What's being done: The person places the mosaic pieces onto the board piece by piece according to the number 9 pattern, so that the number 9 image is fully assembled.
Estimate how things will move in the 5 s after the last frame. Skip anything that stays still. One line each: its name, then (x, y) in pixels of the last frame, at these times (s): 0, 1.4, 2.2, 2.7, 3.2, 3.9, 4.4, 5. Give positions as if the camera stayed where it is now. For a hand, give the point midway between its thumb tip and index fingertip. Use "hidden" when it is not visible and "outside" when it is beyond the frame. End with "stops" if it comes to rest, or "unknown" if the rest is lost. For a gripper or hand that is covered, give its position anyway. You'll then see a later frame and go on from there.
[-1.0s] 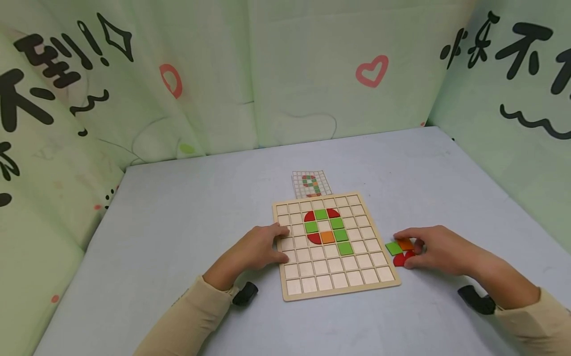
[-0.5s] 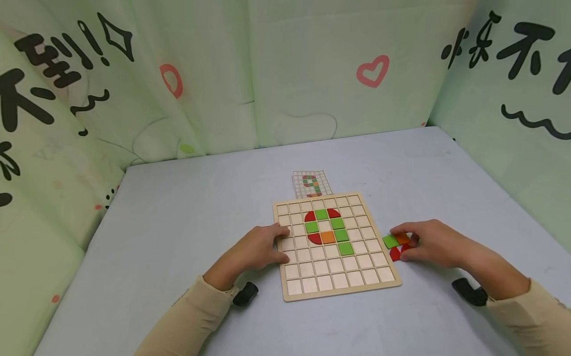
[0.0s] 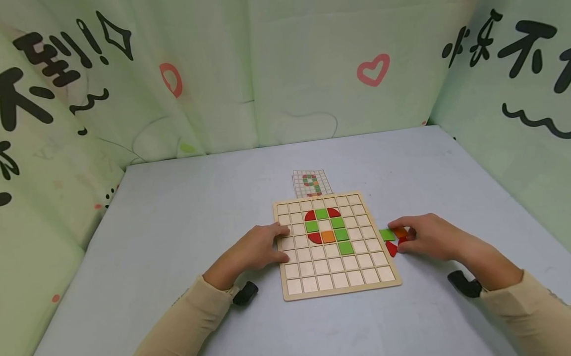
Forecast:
orange square tile: (400, 232) (392, 219) stops
red quarter-circle tile: (404, 240) (396, 228) stops
green square tile: (387, 235) (382, 223) stops
red quarter-circle tile: (392, 248) (386, 235) stops
right hand: (396, 238) (391, 222) (393, 219) stops

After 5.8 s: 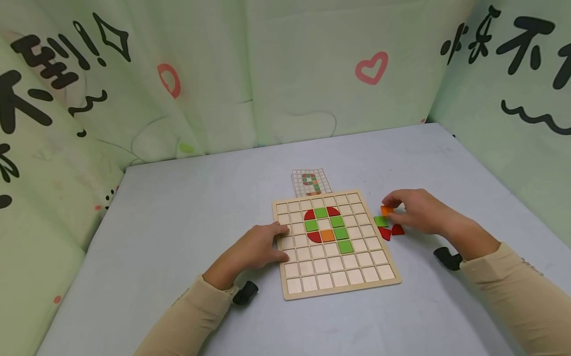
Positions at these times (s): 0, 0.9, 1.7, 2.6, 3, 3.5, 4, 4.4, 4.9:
orange square tile: (387, 211) (372, 215) (360, 229) (354, 243) (353, 250) (351, 254) (351, 257) stops
right hand: (390, 210) (376, 214) (364, 228) (357, 242) (356, 249) (354, 253) (354, 256) stops

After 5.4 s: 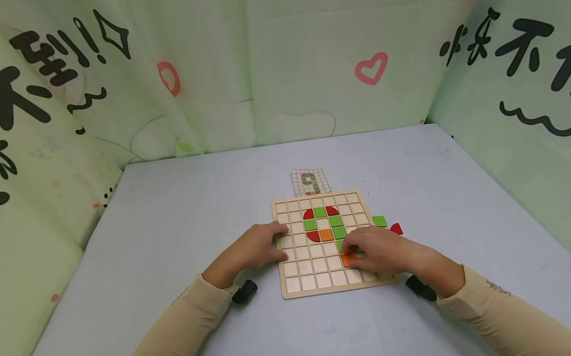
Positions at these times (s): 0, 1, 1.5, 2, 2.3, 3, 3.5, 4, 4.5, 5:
right hand: (352, 259) (352, 255) (352, 255) (352, 255) (356, 250) (390, 224) (399, 226) stops

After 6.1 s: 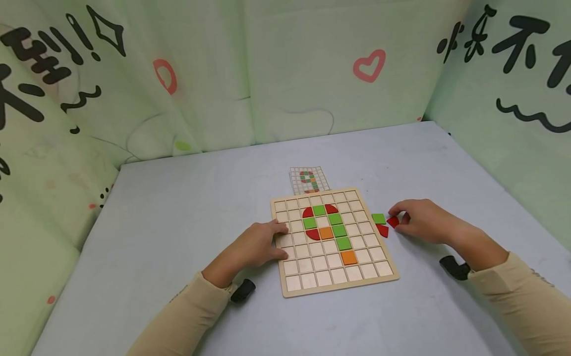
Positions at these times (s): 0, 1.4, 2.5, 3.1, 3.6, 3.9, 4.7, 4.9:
red quarter-circle tile: (393, 222) (395, 217) (383, 215) (373, 217) (367, 222) (362, 227) (355, 242) (354, 247)
right hand: (397, 221) (397, 217) (386, 216) (375, 219) (370, 224) (366, 229) (358, 244) (357, 248)

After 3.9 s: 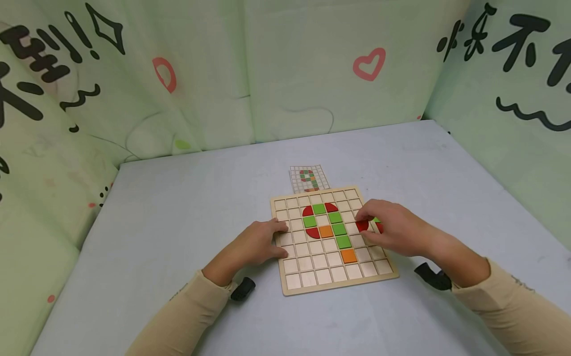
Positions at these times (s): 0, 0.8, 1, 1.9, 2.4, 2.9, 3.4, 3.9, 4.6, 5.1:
red quarter-circle tile: (362, 225) (355, 241) (354, 246) (352, 256) (353, 261) (352, 265) (353, 269) stops
right hand: (366, 227) (358, 243) (357, 247) (356, 257) (355, 261) (355, 264) (356, 266) (358, 265) (357, 264) (356, 250)

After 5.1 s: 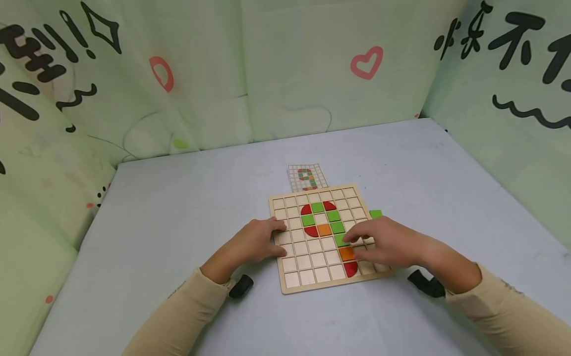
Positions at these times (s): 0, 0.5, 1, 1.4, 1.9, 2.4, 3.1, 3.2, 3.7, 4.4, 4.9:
right hand: (354, 248) (360, 232) (370, 220) (377, 213) (382, 210) stops

